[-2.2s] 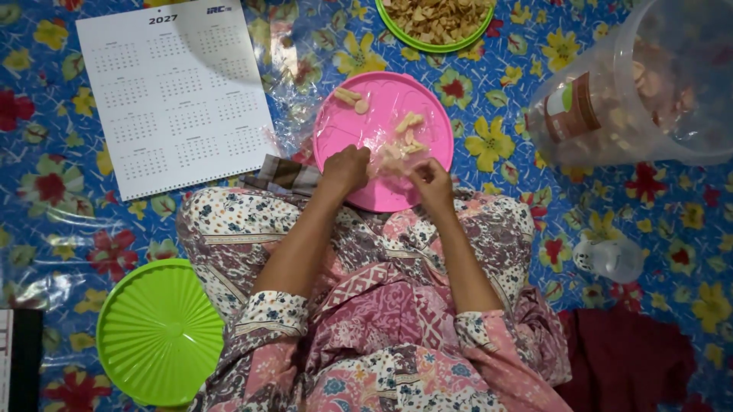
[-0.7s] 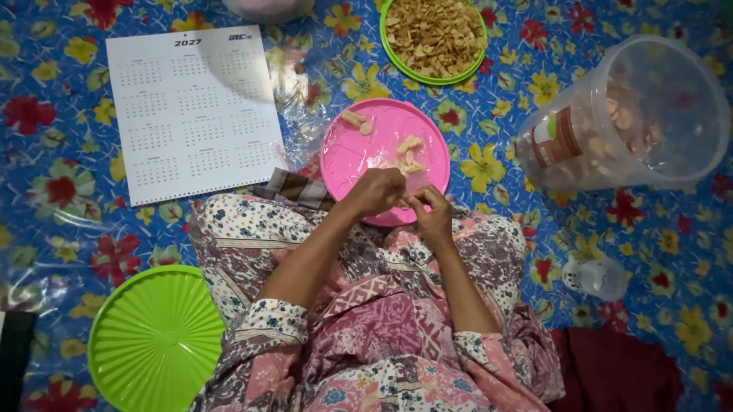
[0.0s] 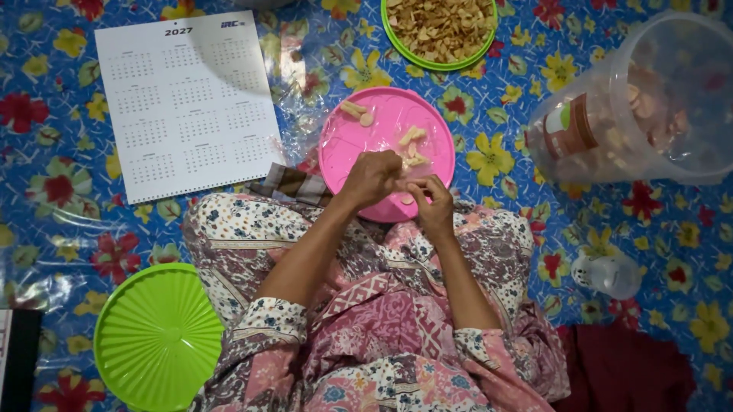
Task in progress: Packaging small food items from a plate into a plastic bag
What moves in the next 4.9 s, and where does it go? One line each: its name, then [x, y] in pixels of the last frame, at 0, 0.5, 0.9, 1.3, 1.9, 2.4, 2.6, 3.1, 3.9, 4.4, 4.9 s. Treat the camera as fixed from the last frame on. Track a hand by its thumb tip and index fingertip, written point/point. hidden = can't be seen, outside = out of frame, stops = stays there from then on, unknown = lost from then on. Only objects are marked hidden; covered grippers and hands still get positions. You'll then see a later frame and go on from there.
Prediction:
small clear plastic snack bag: [409, 181] [408, 180] [408, 181] [410, 183] [411, 183] [406, 180] [406, 179] [404, 178] [406, 178] [408, 175] [442, 173]
left hand: [399, 183]/[395, 179] [401, 183]/[391, 180] [396, 181]/[391, 177] [402, 186]/[399, 183] [405, 193]/[400, 185] [403, 173]/[397, 174] [399, 172]/[394, 173] [395, 175]/[388, 177] [398, 176]/[388, 177] [398, 169]/[392, 172] [394, 154]/[392, 148]
right hand: [408, 184]/[410, 186] [409, 187]/[414, 191] [404, 191]/[411, 192] [407, 191]/[408, 190] [407, 186]/[410, 188] [419, 179]/[421, 183] [419, 179]/[421, 183] [418, 181]/[420, 183] [418, 181]/[421, 183] [419, 178]/[421, 179] [474, 171]/[474, 174]

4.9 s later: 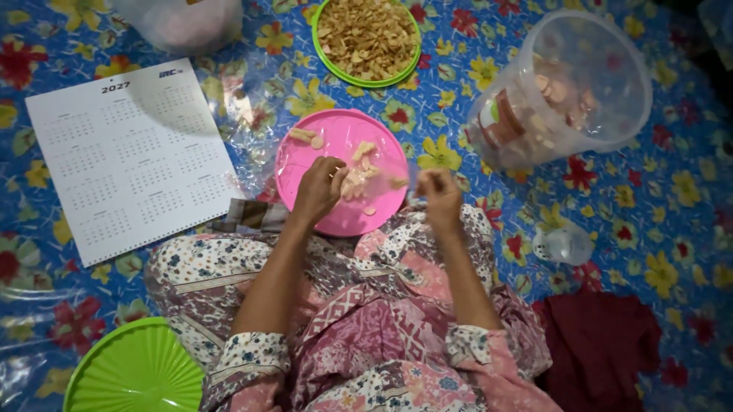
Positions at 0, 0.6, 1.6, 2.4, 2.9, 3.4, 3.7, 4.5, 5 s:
small clear plastic snack bag: [394, 181] [587, 117] hidden hidden hidden hidden hidden hidden hidden
small clear plastic snack bag: [364, 150] [364, 150] [364, 150] [364, 148] [370, 155] [365, 194] stops
left hand: [347, 171]/[344, 166] [346, 184]/[347, 187] [335, 183]/[332, 176] [337, 192]/[335, 186] [333, 174]/[332, 169] [358, 193]/[358, 189] [361, 203]/[358, 198] [359, 209]/[358, 206] [352, 198]/[352, 197]
right hand: [423, 174]/[423, 177] [594, 132]/[596, 114] [385, 169]/[392, 156] [381, 153]/[383, 145] [387, 161]/[391, 152] [375, 199]/[382, 184] [365, 203]/[367, 198] [364, 205]/[370, 206] [366, 200]/[370, 201]

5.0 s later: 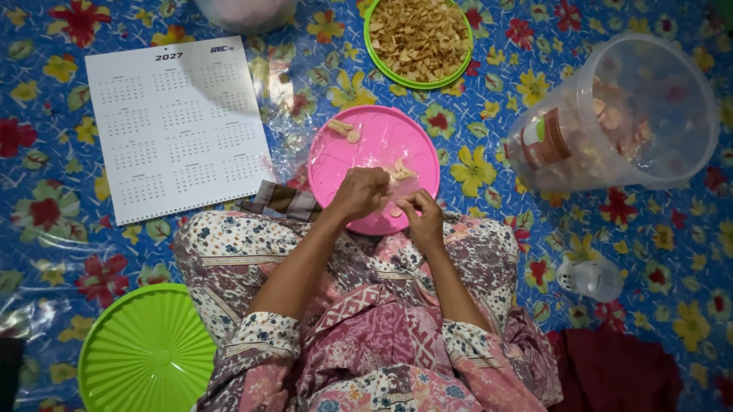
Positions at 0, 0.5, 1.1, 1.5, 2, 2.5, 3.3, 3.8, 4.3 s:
left hand: [382, 196]/[383, 196] [382, 194]/[380, 193] [385, 192]/[383, 189] [389, 202]/[389, 198] [389, 202]/[392, 200] [383, 192]/[381, 191] [384, 190]/[376, 192] [390, 186]/[379, 189] [394, 184]/[380, 183]
right hand: [397, 200]/[401, 202] [397, 202]/[405, 207] [399, 200]/[403, 195] [397, 200]/[397, 198] [400, 198]/[402, 202] [402, 196]/[404, 197] [407, 196]/[408, 198] [410, 193]/[412, 196] [417, 190]/[420, 192]

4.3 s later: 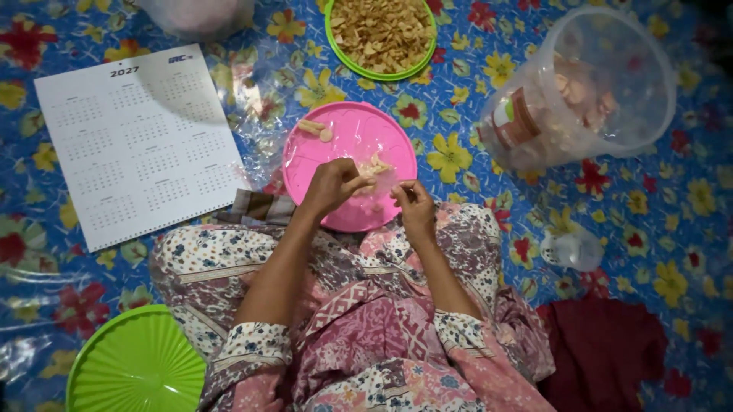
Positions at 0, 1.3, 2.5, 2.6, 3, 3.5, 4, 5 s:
small clear plastic snack bag: hidden hidden [379, 176] [379, 175] [379, 174] [379, 172] [388, 173] [370, 203]
left hand: [371, 183]/[356, 183] [354, 178]/[349, 176] [348, 203]/[345, 196] [348, 203]/[345, 196] [348, 203]/[344, 196] [347, 204]/[343, 197] [344, 203]/[345, 193] [369, 194]/[366, 194]
right hand: [394, 187]/[397, 188] [438, 176]/[440, 164] [389, 183]/[394, 170] [388, 183]/[393, 170] [390, 180]/[392, 174] [390, 174]/[394, 172] [410, 171]/[411, 170] [374, 198]/[375, 189]

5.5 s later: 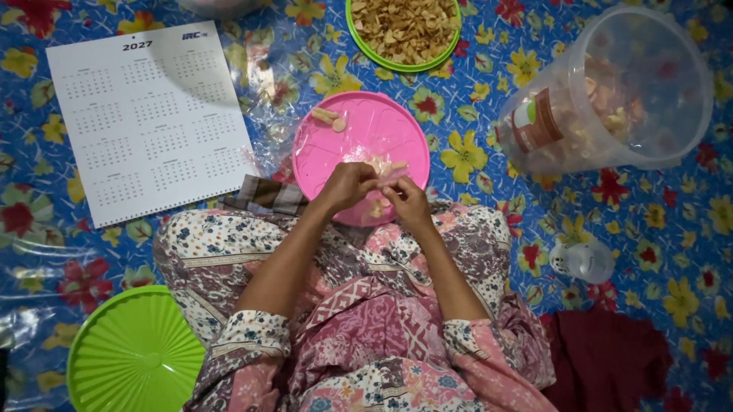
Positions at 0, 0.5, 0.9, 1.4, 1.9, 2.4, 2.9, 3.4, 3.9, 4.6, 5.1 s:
small clear plastic snack bag: [379, 199] [374, 201] [372, 197] [374, 193] [374, 188] [376, 179] [379, 186] [374, 182] [373, 180] [376, 171] [507, 130]
left hand: [380, 187]/[379, 186] [375, 190]/[380, 185] [371, 182]/[371, 180] [371, 177]/[365, 180] [368, 169]/[360, 174] [369, 166]/[364, 171] [377, 180]/[372, 180] [371, 172]/[363, 175] [367, 165]/[360, 171] [365, 149]/[365, 155] [356, 140]/[350, 131]
right hand: [380, 191]/[381, 188] [379, 193]/[381, 195] [378, 195]/[385, 200] [381, 195]/[386, 202] [385, 190]/[392, 196] [390, 182]/[389, 180] [382, 190]/[385, 190] [382, 192]/[385, 195] [390, 187]/[392, 191] [396, 180]/[399, 180] [541, 140]/[546, 147]

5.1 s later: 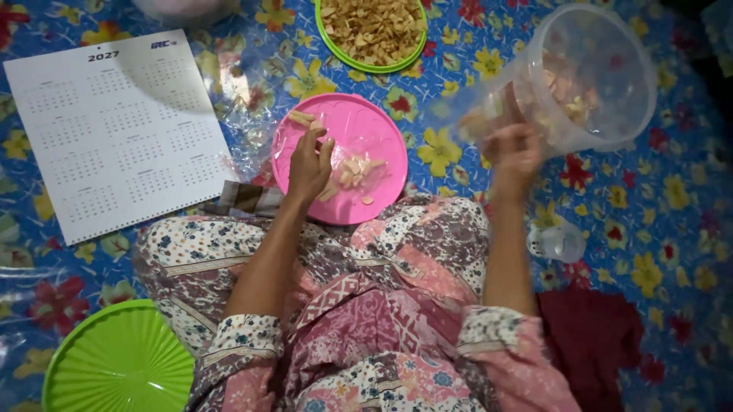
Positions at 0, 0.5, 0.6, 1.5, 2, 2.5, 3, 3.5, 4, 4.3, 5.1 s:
small clear plastic snack bag: [359, 171] [359, 171] [359, 171] [357, 172] [356, 172] [366, 174] [366, 174] [368, 175] [360, 182] stops
left hand: [333, 140]/[326, 132] [336, 149]/[333, 141] [337, 150]/[333, 142] [333, 178]/[330, 165] [330, 188]/[329, 174] [322, 190]/[321, 175] [343, 148]/[346, 149] [345, 171]/[339, 147] [356, 179]/[355, 176] [361, 185]/[359, 184] [348, 175]/[345, 177]
right hand: [507, 129]/[512, 134] [585, 146]/[617, 139] [572, 151]/[603, 147] [370, 188]/[374, 170] [361, 185]/[365, 181] [393, 171]/[396, 172] [397, 170]/[398, 168] [392, 169]/[394, 167] [362, 181]/[364, 176] [364, 185]/[365, 181] [363, 187]/[367, 187]

